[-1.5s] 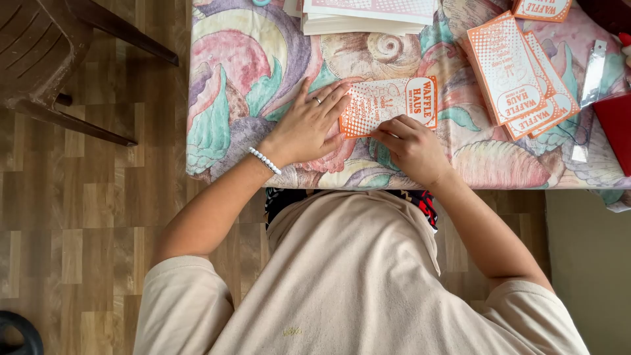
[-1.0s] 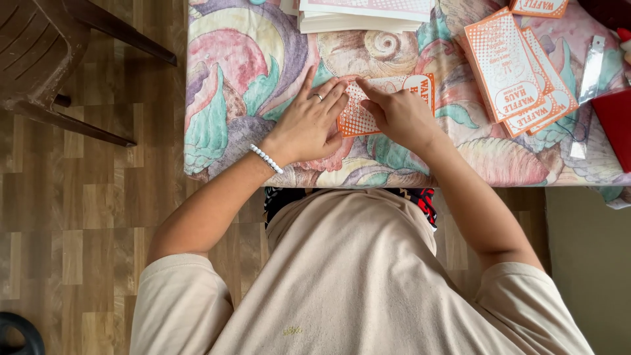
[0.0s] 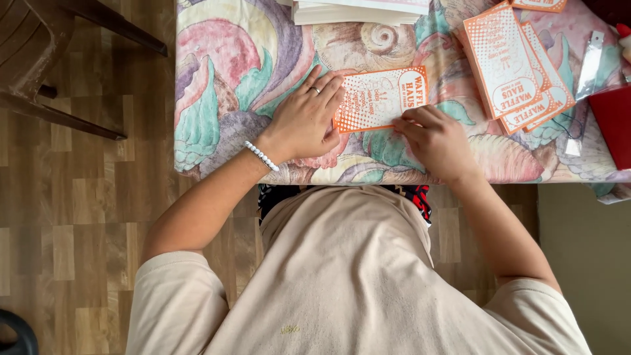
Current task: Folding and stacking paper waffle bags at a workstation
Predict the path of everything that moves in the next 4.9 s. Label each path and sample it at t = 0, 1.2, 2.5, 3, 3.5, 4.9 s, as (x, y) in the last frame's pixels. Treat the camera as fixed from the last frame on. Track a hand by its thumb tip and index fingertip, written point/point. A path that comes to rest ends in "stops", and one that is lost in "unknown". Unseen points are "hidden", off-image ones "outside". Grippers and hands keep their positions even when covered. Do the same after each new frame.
folded orange waffle bag: (381, 99) (380, 100) (381, 100) (379, 99) (382, 100) (509, 64)
left hand: (343, 132)/(345, 88) (344, 133)/(347, 87) (338, 131)/(353, 92) (349, 135)/(355, 90) (343, 135)/(355, 91) (462, 90)/(453, 86)
right hand: (405, 127)/(395, 123) (385, 121)/(378, 87) (413, 131)/(408, 125) (374, 110)/(372, 74) (411, 76)/(420, 76) (505, 79)/(566, 29)

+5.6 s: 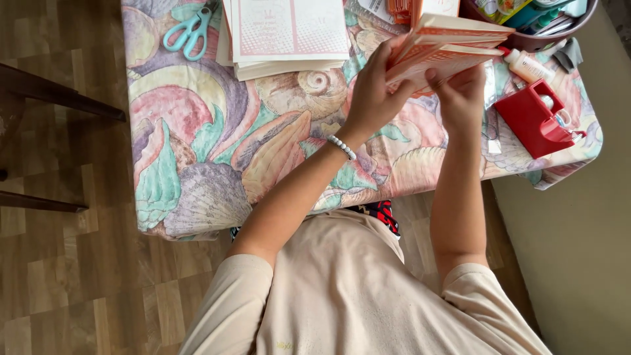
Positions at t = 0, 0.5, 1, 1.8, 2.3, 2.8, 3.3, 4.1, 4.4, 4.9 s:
stack of folded orange waffle bags: (442, 54) (428, 68) (433, 81) (445, 109) (456, 112) (450, 109) stops
unfolded printed waffle bag sheets: (291, 22) (291, 22) (291, 22) (291, 22) (291, 22) (291, 22) (277, 12) (278, 14) (279, 11) (294, 15)
left hand: (414, 78)/(409, 41) (401, 73)/(403, 65) (406, 79)/(417, 60) (427, 79)/(430, 63) (397, 89)/(395, 79) (276, 79)/(276, 81) (247, 72)/(249, 85) (278, 56)/(280, 63) (274, 36)/(289, 35) (293, 36)/(284, 47)
right hand: (429, 71)/(445, 42) (423, 90)/(439, 63) (425, 93)/(442, 65) (482, 71)/(501, 30) (443, 63)/(442, 52) (436, 59)/(434, 41) (313, 52)/(290, 46) (313, 24)/(315, 10) (298, 41)/(285, 33) (303, 30)/(306, 38)

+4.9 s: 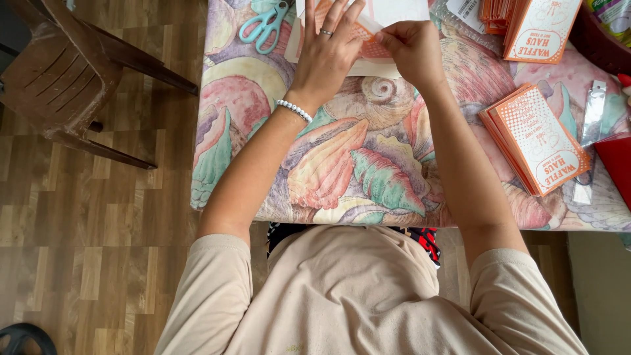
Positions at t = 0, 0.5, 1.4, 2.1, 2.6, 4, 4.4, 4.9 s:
unfolded printed waffle bag sheets: (370, 20) (367, 22) (388, 91) (384, 106) (379, 113) (372, 115) (370, 116) (376, 117)
left hand: (364, 41)/(353, 52) (363, 47)/(351, 51) (328, 103)/(328, 103) (316, 110)/(315, 103) (314, 116)/(320, 106) (296, 115)/(303, 116) (301, 120)/(306, 115) (299, 121)/(306, 115)
right hand: (376, 34)/(378, 42) (364, 48)/(368, 46) (382, 159)/(414, 145) (400, 121)/(430, 103) (399, 125)/(428, 105) (411, 118)/(420, 110) (410, 126)/(434, 102) (417, 121)/(439, 103)

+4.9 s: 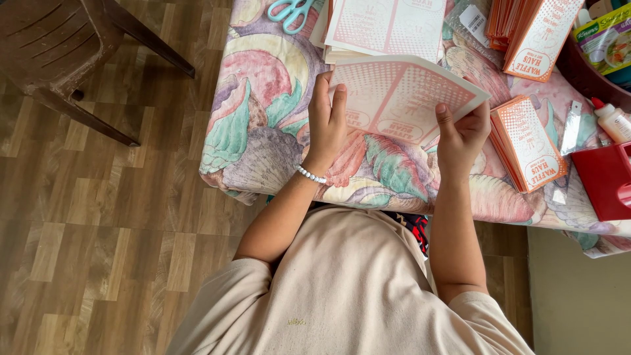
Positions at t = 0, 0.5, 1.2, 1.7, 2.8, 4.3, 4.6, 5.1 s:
unfolded printed waffle bag sheets: (399, 97) (401, 97) (398, 95) (398, 94) (387, 147) (394, 111) (391, 112) (381, 106)
left hand: (339, 83)/(345, 79) (339, 84)/(344, 82) (339, 88)/(344, 89) (337, 88)/(343, 84) (343, 101)/(349, 92) (334, 103)/(343, 104) (338, 101)/(347, 97) (340, 103)/(348, 101)
right hand: (440, 101)/(462, 86) (441, 104)/(464, 87) (439, 101)/(487, 71) (440, 100)/(481, 72) (408, 97)/(404, 99) (441, 121)/(466, 105) (444, 102)/(465, 76) (411, 67)/(412, 55)

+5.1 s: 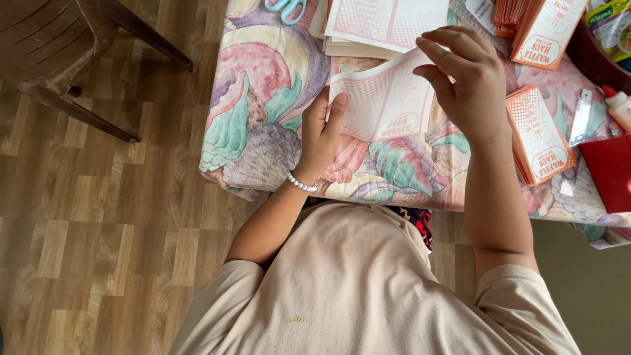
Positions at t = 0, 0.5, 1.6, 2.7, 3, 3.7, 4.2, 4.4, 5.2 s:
unfolded printed waffle bag sheets: (385, 101) (381, 101) (389, 142) (406, 105) (398, 106) (387, 145) stops
left hand: (343, 98)/(350, 95) (342, 100)/(343, 111) (339, 97)/(345, 92) (347, 89)/(343, 104) (346, 89)/(342, 105) (337, 99)/(343, 95) (337, 100)/(356, 95) (341, 97)/(364, 92) (338, 98)/(345, 102)
right hand: (416, 59)/(417, 46) (430, 53)/(425, 59) (407, 89)/(405, 97) (462, 107)/(531, 75) (448, 80)/(453, 74) (416, 97)/(412, 94) (410, 95)/(404, 97) (421, 101)/(403, 95) (405, 109)/(371, 99)

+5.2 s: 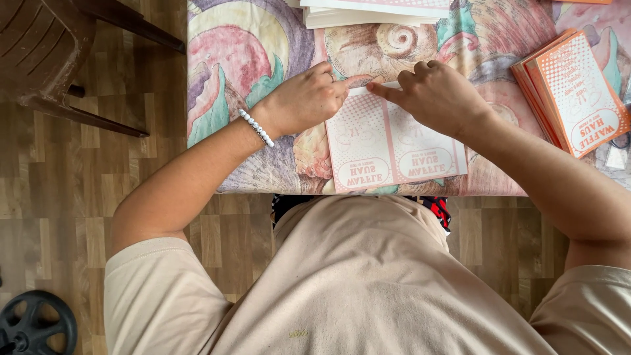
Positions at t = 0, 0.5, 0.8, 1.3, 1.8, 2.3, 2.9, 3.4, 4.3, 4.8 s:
left hand: (329, 89)/(338, 92) (322, 104)/(322, 102) (326, 103)/(339, 90) (355, 108)/(370, 87) (356, 115)/(370, 89) (366, 113)/(378, 91) (368, 111)/(371, 104) (386, 104)/(388, 93) (383, 97)/(398, 86) (392, 88)/(395, 95)
right hand: (411, 92)/(370, 85) (410, 92)/(370, 85) (411, 93)/(368, 84) (406, 87)/(398, 79) (409, 90)/(395, 73) (415, 87)/(405, 81) (410, 86)/(413, 87) (443, 84)/(428, 77) (426, 83)/(424, 72) (487, 70)/(463, 58)

